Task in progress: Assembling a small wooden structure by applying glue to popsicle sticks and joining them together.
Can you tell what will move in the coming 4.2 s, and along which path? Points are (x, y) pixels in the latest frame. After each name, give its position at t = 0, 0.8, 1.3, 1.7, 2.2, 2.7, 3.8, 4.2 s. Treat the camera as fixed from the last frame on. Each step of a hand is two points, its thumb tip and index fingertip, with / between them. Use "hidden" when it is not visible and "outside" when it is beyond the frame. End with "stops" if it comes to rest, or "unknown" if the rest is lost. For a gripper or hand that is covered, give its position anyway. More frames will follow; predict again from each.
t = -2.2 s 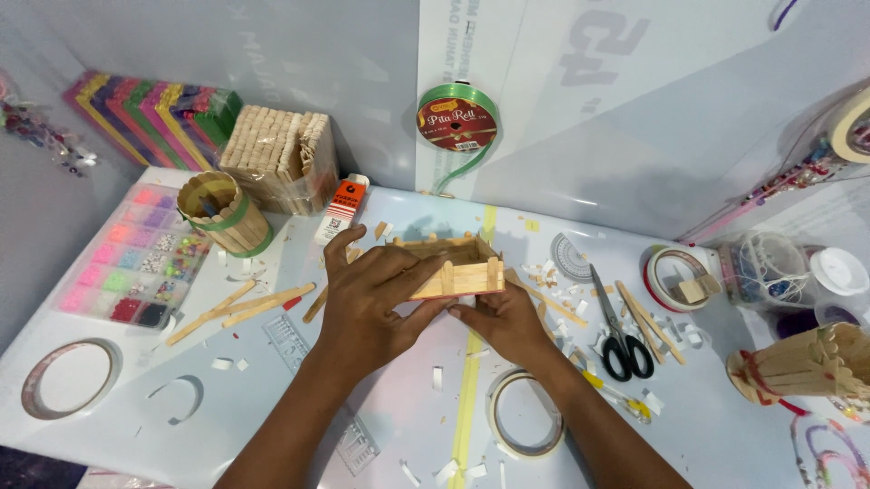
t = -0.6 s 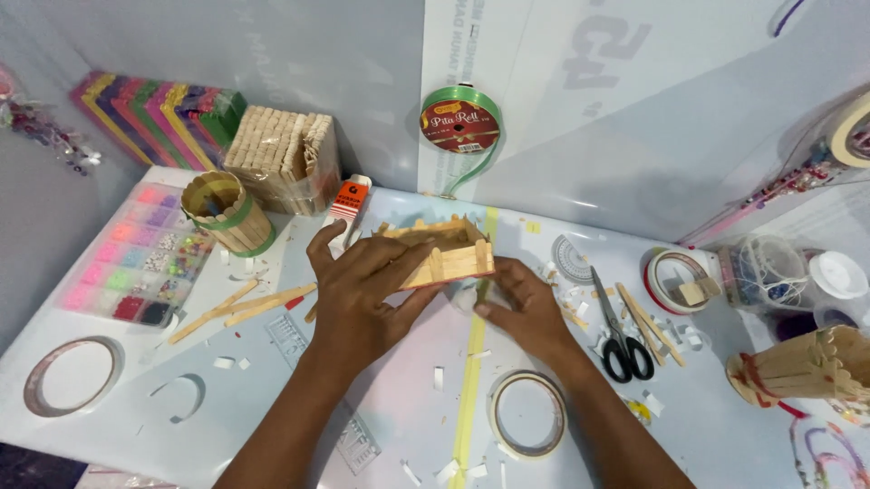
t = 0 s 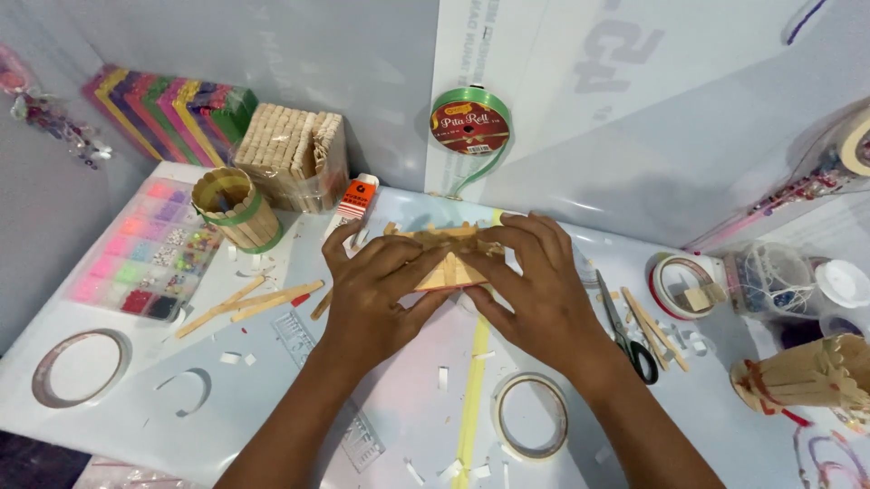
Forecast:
square popsicle-stick tray: (446, 258) (448, 259) (449, 259) (441, 270) (437, 273) (439, 268) (451, 246) (453, 232)
left hand: (452, 286)/(451, 248) (458, 285)/(452, 245) (459, 287)/(453, 253) (442, 278)/(446, 234) (436, 278)/(438, 236) (435, 281)/(439, 229) (393, 229)/(421, 229) (424, 254)/(402, 204)
right hand: (468, 281)/(461, 255) (471, 281)/(466, 256) (473, 280)/(468, 257) (455, 291)/(448, 271) (452, 294)/(442, 272) (458, 288)/(450, 265) (481, 282)/(477, 270) (478, 285)/(481, 280)

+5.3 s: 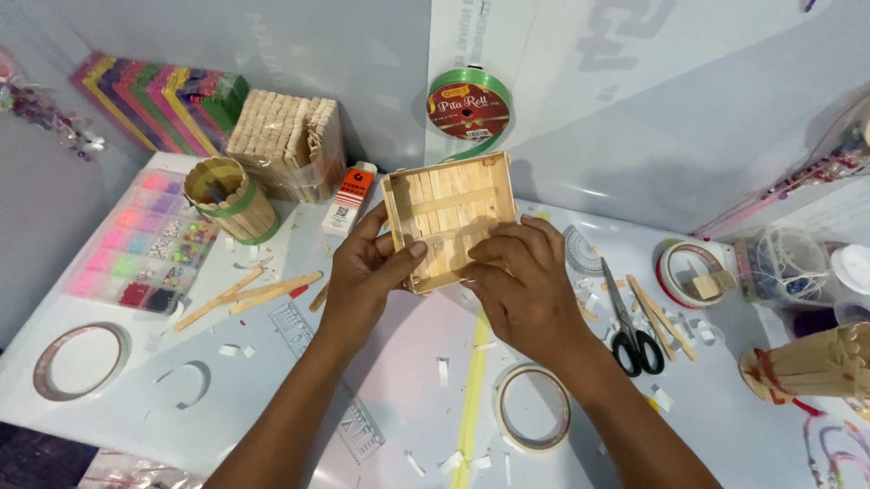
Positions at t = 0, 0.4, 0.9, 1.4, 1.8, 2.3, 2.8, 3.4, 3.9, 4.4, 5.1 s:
square popsicle-stick tray: (451, 223) (451, 223) (449, 232) (454, 240) (446, 228) (429, 233) (428, 248) (432, 250) (437, 248) (442, 235) (445, 235)
left hand: (423, 244)/(404, 196) (421, 241)/(404, 199) (418, 237)/(400, 215) (396, 216)/(395, 213) (454, 274)/(376, 190) (455, 312)/(369, 181) (470, 311)/(345, 189) (470, 319)/(349, 190) (468, 314)/(355, 184) (433, 315)/(376, 175) (429, 253)/(407, 200)
right hand: (462, 276)/(466, 276) (465, 273)/(469, 275) (469, 271)/(464, 269) (471, 256)/(468, 260) (474, 237)/(466, 235) (477, 268)/(464, 265) (485, 303)/(479, 292) (488, 302)/(479, 295) (484, 301)/(479, 293) (479, 286)/(471, 277) (468, 243)/(463, 245)

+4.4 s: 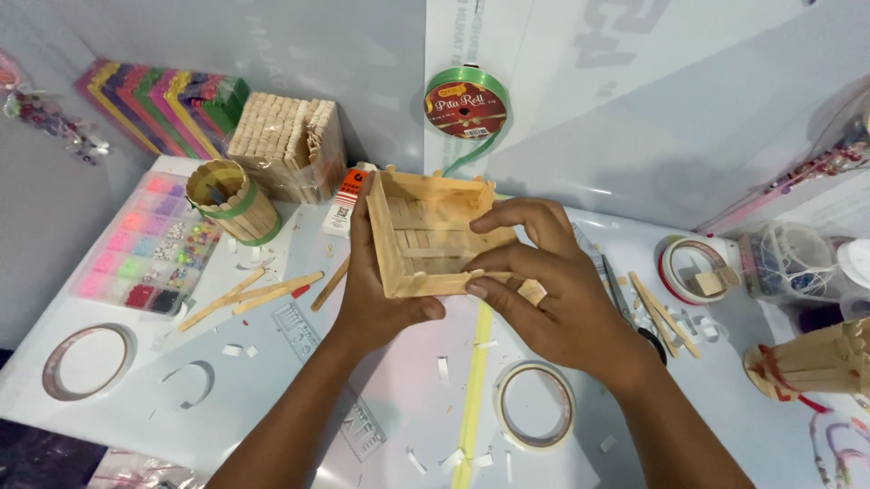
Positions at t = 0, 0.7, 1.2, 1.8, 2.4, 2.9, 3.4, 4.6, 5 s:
left hand: (429, 313)/(372, 174) (426, 252)/(405, 199) (432, 257)/(407, 202) (434, 258)/(407, 206) (433, 256)/(406, 204) (435, 255)/(400, 203) (435, 248)/(399, 203) (428, 249)/(390, 203) (428, 248)/(390, 202)
right hand: (474, 284)/(467, 275) (464, 241)/(460, 244) (462, 238)/(459, 242) (460, 249)/(466, 258) (456, 252)/(471, 264) (459, 244)/(464, 245) (458, 240)/(460, 245) (436, 240)/(439, 215) (436, 239)/(439, 217)

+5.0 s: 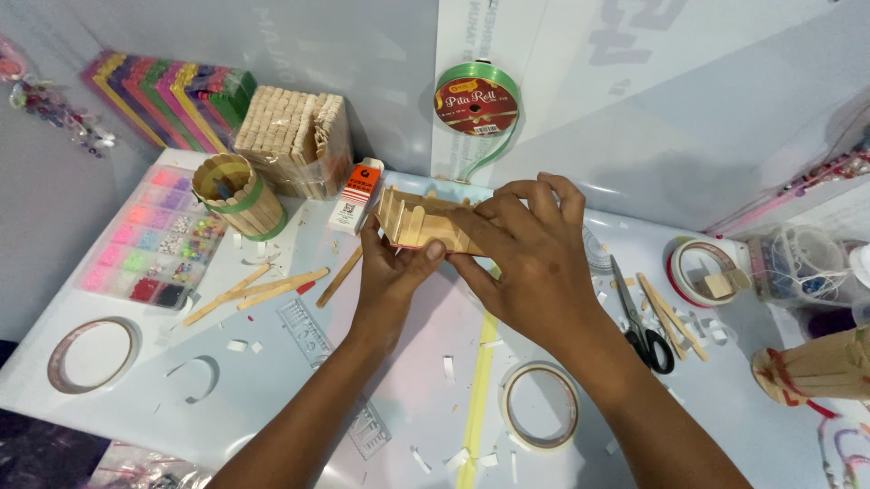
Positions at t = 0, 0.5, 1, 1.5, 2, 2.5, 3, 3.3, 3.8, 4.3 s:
square popsicle-stick tray: (440, 224) (440, 235) (488, 276) (484, 255) (447, 233) (480, 236) (475, 243) (469, 248) stops
left hand: (437, 246)/(398, 198) (476, 305)/(348, 193) (488, 360)/(419, 201) (462, 334)/(414, 181) (371, 220)/(434, 202) (377, 217)/(448, 207) (471, 277)/(455, 222) (471, 276)/(460, 244) (476, 278)/(461, 252) (471, 275)/(459, 252)
right hand: (446, 236)/(450, 214) (550, 218)/(546, 184) (545, 228)/(524, 222) (546, 214)/(525, 223) (490, 291)/(524, 199) (499, 264)/(505, 226) (484, 267)/(493, 235) (478, 271)/(483, 232) stops

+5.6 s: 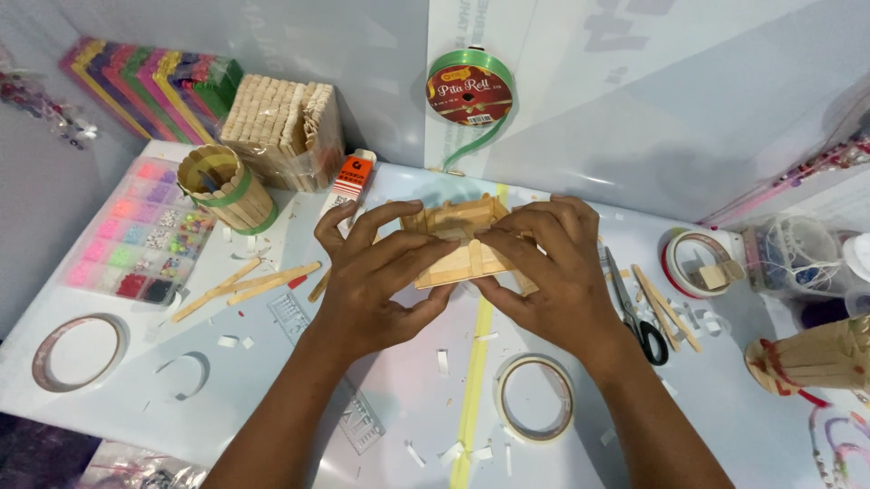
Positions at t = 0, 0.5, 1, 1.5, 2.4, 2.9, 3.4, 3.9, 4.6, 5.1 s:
square popsicle-stick tray: (462, 243) (462, 245) (462, 239) (468, 229) (490, 209) (489, 200) (486, 199) (491, 201) (500, 225) (482, 244)
left hand: (456, 272)/(454, 246) (455, 271)/(454, 248) (453, 266)/(454, 248) (463, 271)/(451, 233) (454, 258)/(466, 251) (422, 244)/(449, 253) (408, 266)/(423, 253) (428, 257)/(441, 251) (463, 268)/(440, 274) (483, 286)/(478, 238)
right hand: (473, 262)/(483, 235) (472, 263)/(480, 236) (474, 258)/(482, 236) (474, 261)/(490, 235) (481, 252)/(498, 234) (477, 246)/(459, 258) (458, 267)/(455, 265) (468, 260)/(460, 266) (513, 250)/(515, 261) (504, 264)/(486, 270)

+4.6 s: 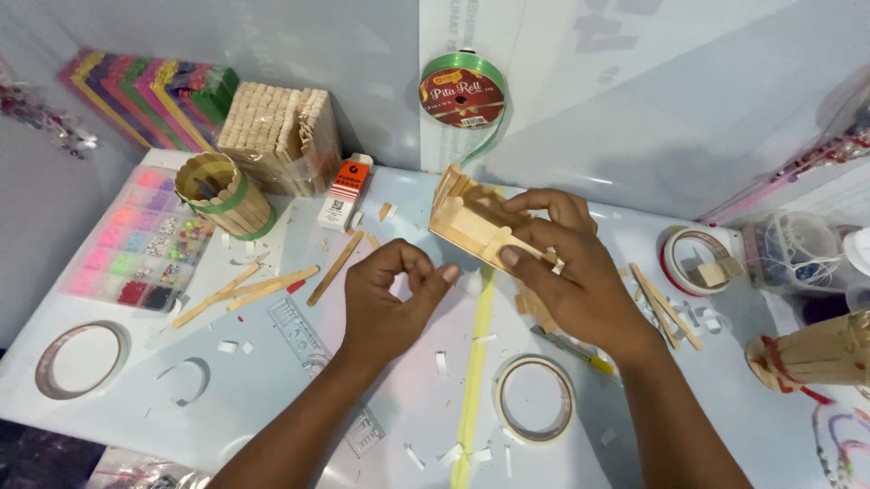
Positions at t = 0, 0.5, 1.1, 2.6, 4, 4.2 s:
square popsicle-stick tray: (492, 225) (474, 245) (463, 249) (450, 242) stops
left hand: (456, 269)/(434, 276) (476, 287)/(470, 239) (470, 284)/(469, 250) (460, 262)/(443, 242) stops
right hand: (505, 251)/(508, 262) (496, 265)/(479, 271) (484, 264)/(463, 265) (474, 260)/(470, 233) stops

